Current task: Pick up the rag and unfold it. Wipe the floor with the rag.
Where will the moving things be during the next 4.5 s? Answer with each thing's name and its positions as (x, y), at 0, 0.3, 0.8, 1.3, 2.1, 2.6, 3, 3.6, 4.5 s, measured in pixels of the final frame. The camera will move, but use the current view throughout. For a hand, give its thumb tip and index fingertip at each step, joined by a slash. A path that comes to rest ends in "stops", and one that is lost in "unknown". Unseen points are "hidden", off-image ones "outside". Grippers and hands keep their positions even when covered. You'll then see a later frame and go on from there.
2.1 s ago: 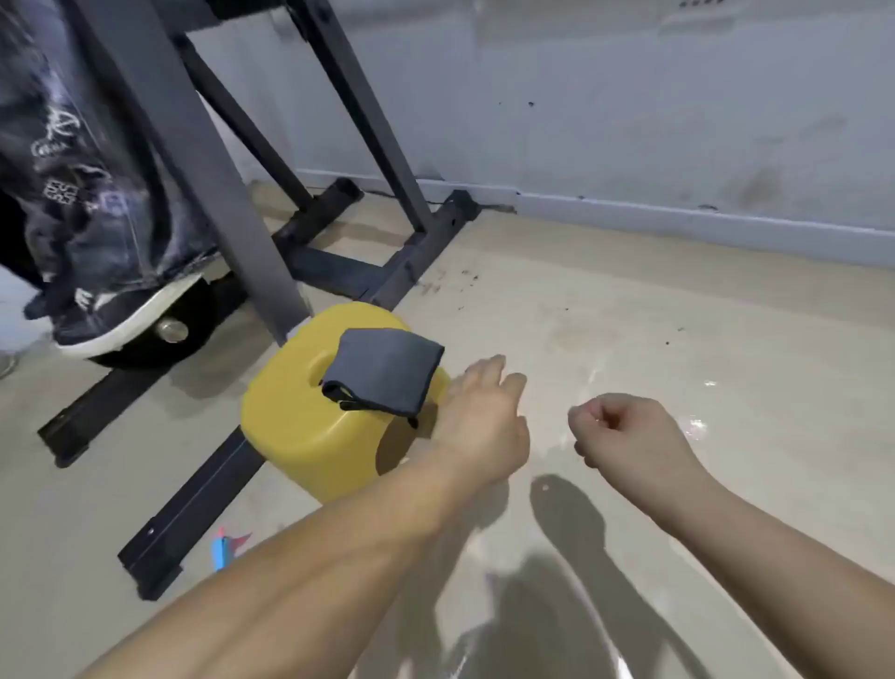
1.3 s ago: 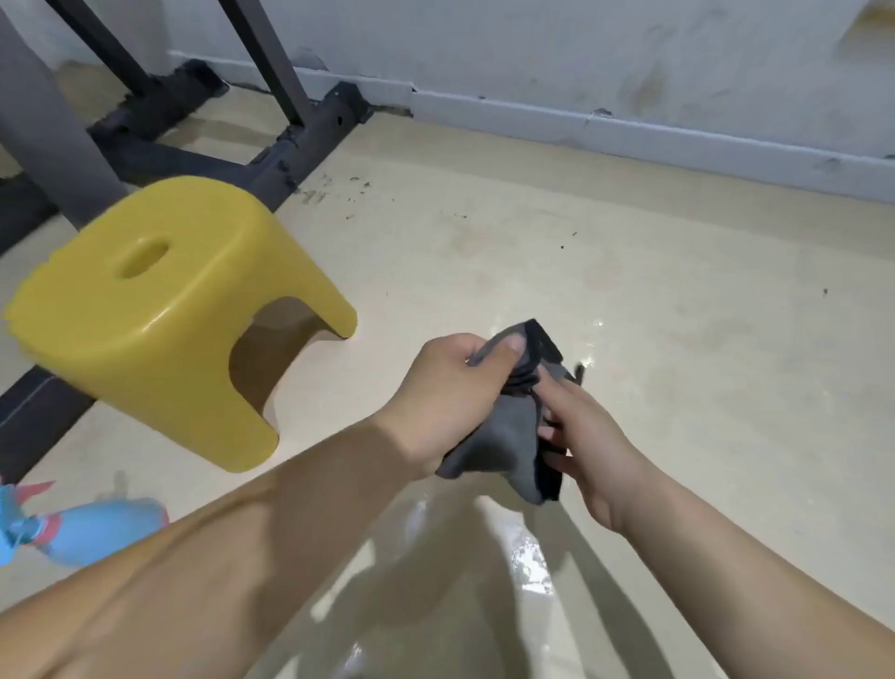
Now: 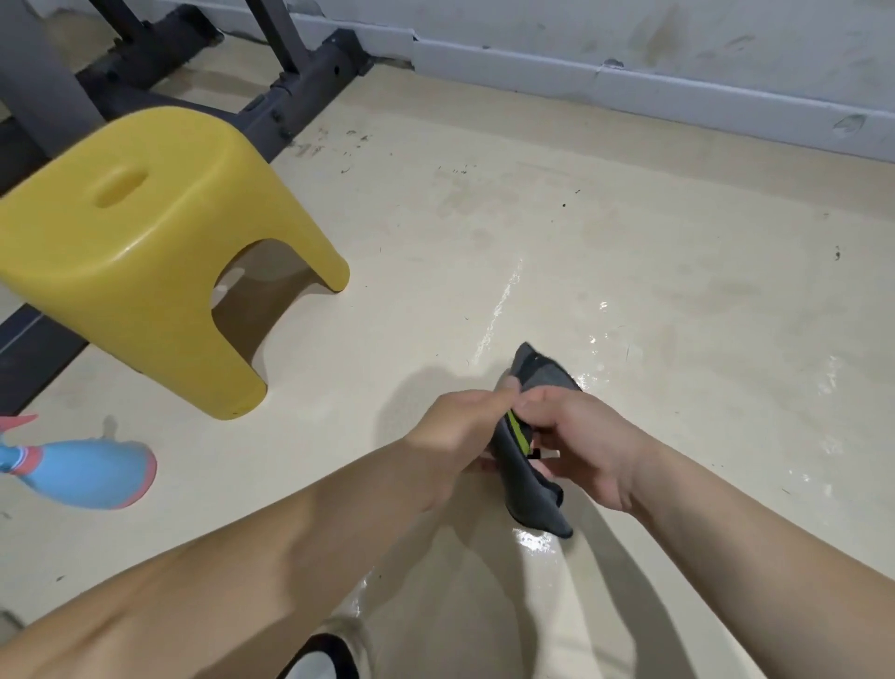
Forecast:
gray and green rag: (526, 445) (465, 428) (435, 305) (463, 449) (448, 309) (461, 360) (473, 343) (460, 286) (482, 165)
left hand: (517, 379)/(520, 413) (415, 349)/(415, 377) (468, 308)/(454, 327) (505, 421)/(455, 375) (489, 310)/(478, 277) (473, 368)/(470, 326) (451, 381)/(449, 336) (503, 302)/(496, 261) (518, 164)/(505, 144)
right hand: (517, 409)/(508, 412) (528, 383)/(524, 394) (550, 404)/(542, 405) (547, 403)/(544, 390) (521, 330)/(521, 320) (547, 366)/(546, 355) (563, 347)/(556, 331) (542, 277)/(555, 249) (507, 247)/(534, 188)

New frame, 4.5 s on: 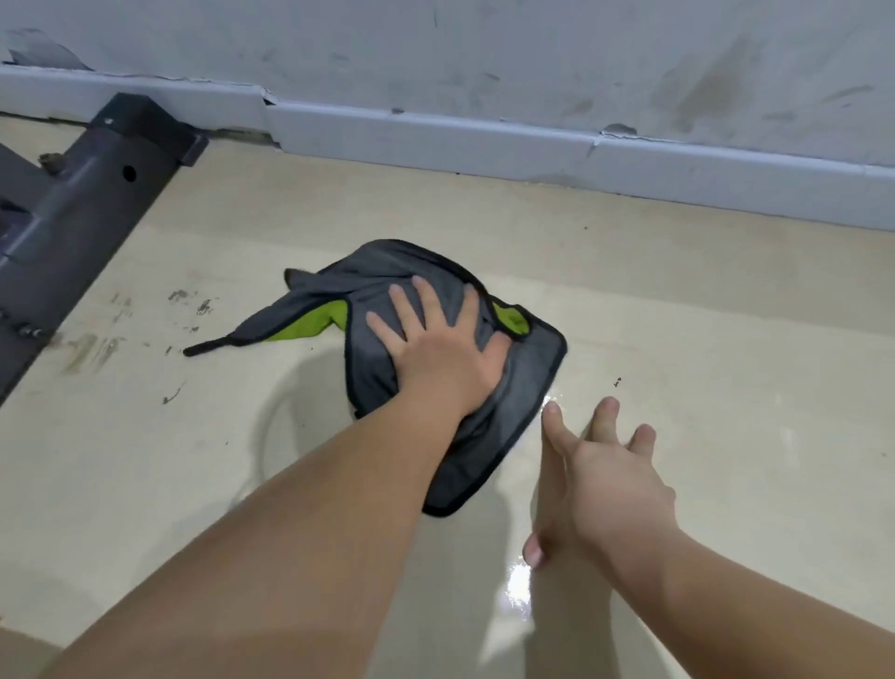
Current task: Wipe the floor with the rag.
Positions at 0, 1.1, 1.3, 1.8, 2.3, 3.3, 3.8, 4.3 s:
gray and green rag: (441, 357) (447, 338) (260, 367) (414, 507) (455, 440) (563, 441) (581, 548) (632, 358)
left hand: (500, 331)/(466, 285) (492, 364)/(483, 309) (307, 342)/(258, 319) (483, 540)/(488, 463) (521, 418)/(492, 366) (647, 496)/(608, 425) (590, 613)/(584, 526) (697, 371)/(669, 317)
right hand: (534, 561)/(548, 394) (536, 557)/(550, 392) (535, 559)/(544, 398) (525, 526)/(548, 398) outside/(739, 504) (734, 674)/(745, 498) outside/(792, 538) outside/(793, 522)

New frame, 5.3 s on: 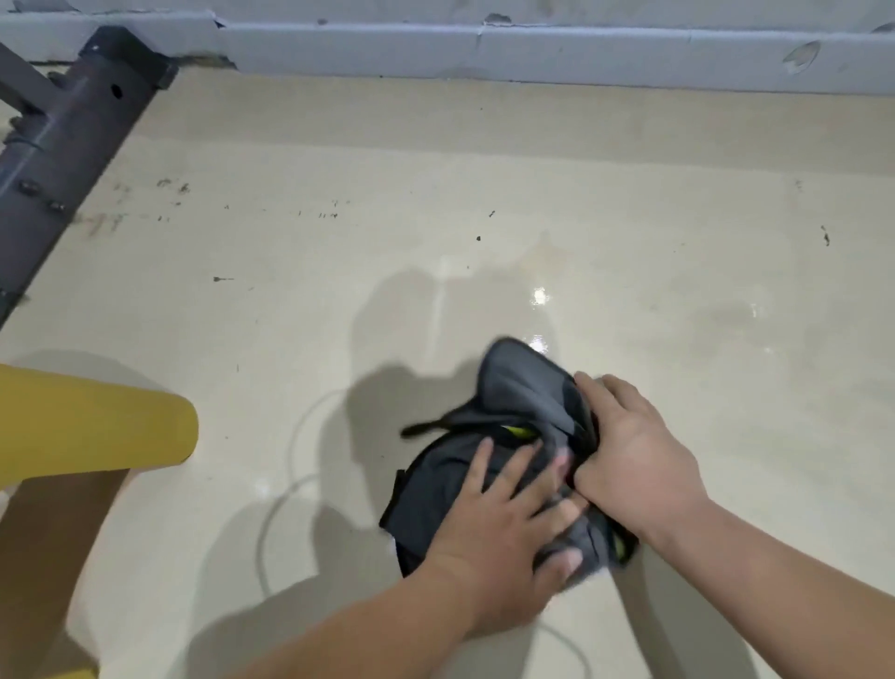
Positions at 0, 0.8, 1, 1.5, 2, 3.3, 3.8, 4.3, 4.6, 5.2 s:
gray and green rag: (503, 462) (442, 454) (437, 501) (444, 495) (408, 518) outside outside outside outside outside
left hand: (572, 546)/(578, 481) (483, 538)/(458, 463) (459, 598)/(427, 509) (474, 553)/(471, 472) (478, 547)/(447, 471) outside/(323, 638) outside outside/(357, 605) outside outside
right hand: (587, 457)/(575, 380) (557, 506)/(569, 408) (559, 503)/(569, 408) (587, 592)/(566, 466) (632, 559)/(578, 463) outside/(488, 628) outside outside/(505, 664) outside outside

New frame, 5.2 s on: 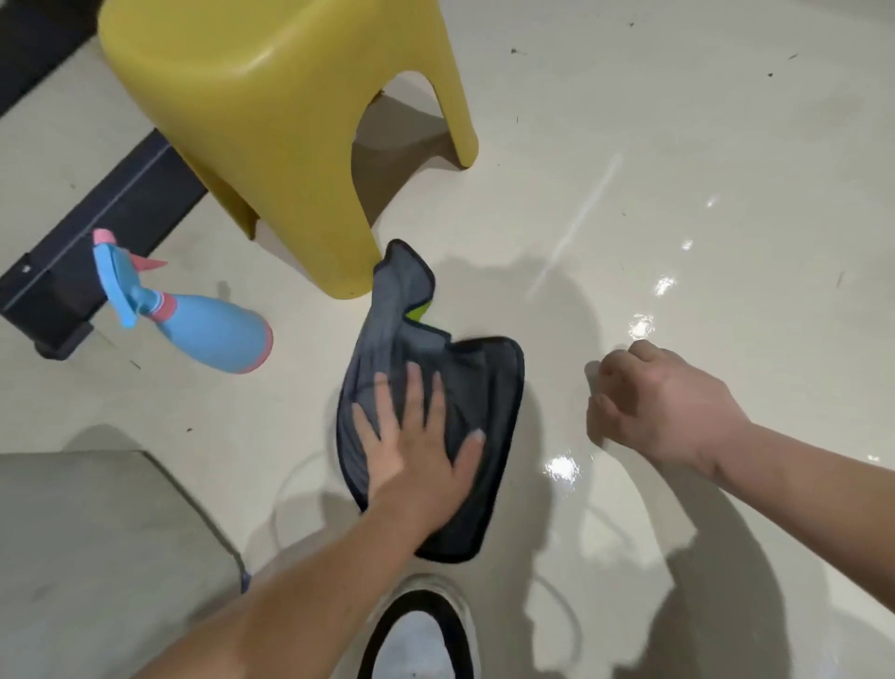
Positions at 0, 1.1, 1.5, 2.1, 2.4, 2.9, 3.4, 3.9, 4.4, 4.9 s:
gray and green rag: (427, 413) (513, 352) (715, 415) (612, 508) (636, 597) (535, 540) outside outside (479, 624) (699, 555)
left hand: (476, 430)/(436, 375) (576, 352)/(557, 291) (783, 491)/(786, 413) (654, 601)/(631, 509) outside/(650, 588) (592, 569)/(556, 488) outside outside (542, 677)/(516, 587) (780, 579)/(768, 496)
right hand: (603, 398)/(605, 383) (666, 368)/(678, 341) (841, 515)/(865, 458) (726, 584)/(789, 424) (776, 613)/(804, 489) (752, 582)/(768, 508) (688, 643)/(679, 593) outside/(828, 653) outside/(744, 630) outside

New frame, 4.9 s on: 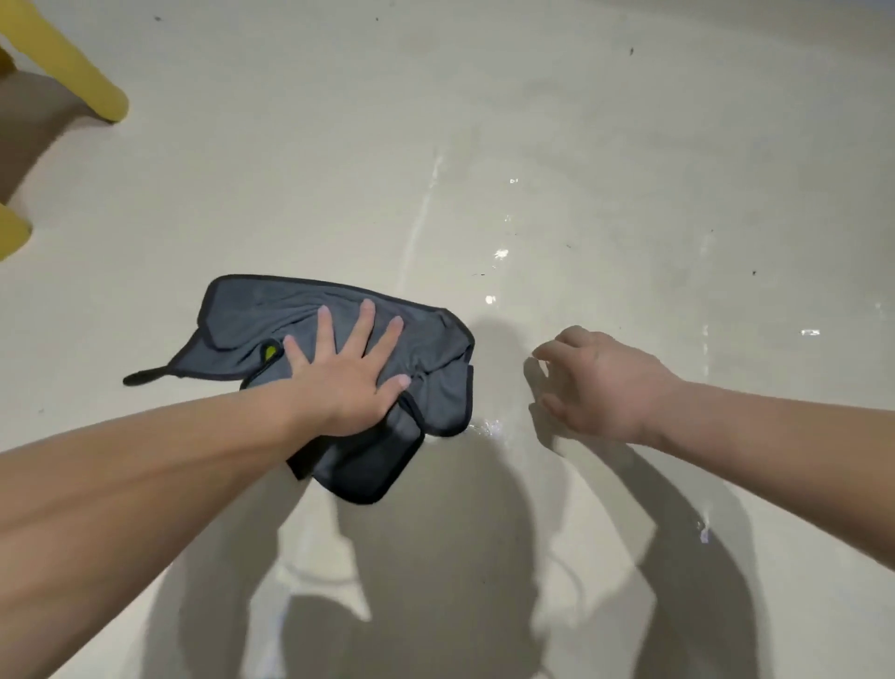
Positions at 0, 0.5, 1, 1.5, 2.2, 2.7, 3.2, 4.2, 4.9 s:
gray and green rag: (350, 375) (574, 389) (671, 385) (571, 526) (573, 522) (725, 454) (590, 358) (567, 255) (531, 171)
left hand: (408, 369)/(397, 314) (582, 441)/(610, 380) (450, 414)/(464, 389) (442, 433)/(487, 372) (504, 421)/(556, 362) (546, 426)/(599, 367) (491, 374)/(512, 303) (604, 239)/(609, 199) (560, 135)/(541, 99)
right hand: (543, 397)/(539, 369) (571, 389)/(555, 355) (604, 403)/(661, 351) (604, 612)/(560, 519) (588, 636)/(543, 545) (678, 409)/(756, 414) (598, 306)/(588, 267) (678, 215)/(673, 203) (617, 195)/(639, 133)

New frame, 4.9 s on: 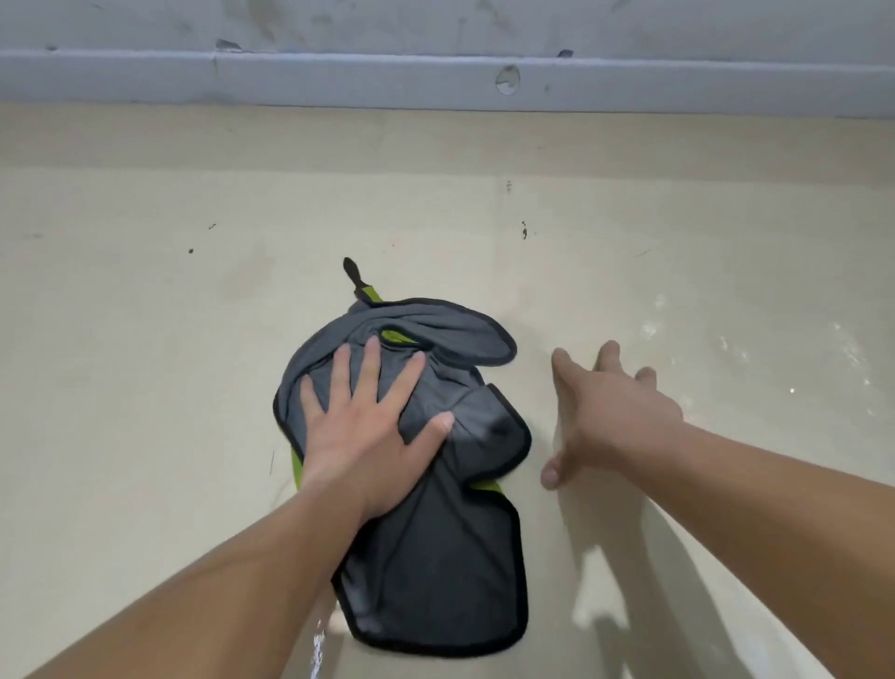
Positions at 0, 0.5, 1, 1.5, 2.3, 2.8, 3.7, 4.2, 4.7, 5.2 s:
gray and green rag: (417, 469) (449, 292) (430, 293) (548, 266) (529, 594) (576, 532) outside outside outside (728, 623)
left hand: (447, 411)/(415, 347) (502, 268)/(474, 236) (436, 235)/(400, 209) (606, 296)/(616, 264) outside/(595, 644) (669, 545)/(625, 461) outside/(507, 666) outside outside (775, 676)/(722, 550)
right hand: (548, 489)/(558, 363) (561, 481)/(557, 339) (556, 469)/(562, 328) (559, 475)/(554, 344) (616, 500)/(591, 443) (832, 655)/(798, 599) outside outside outside outside

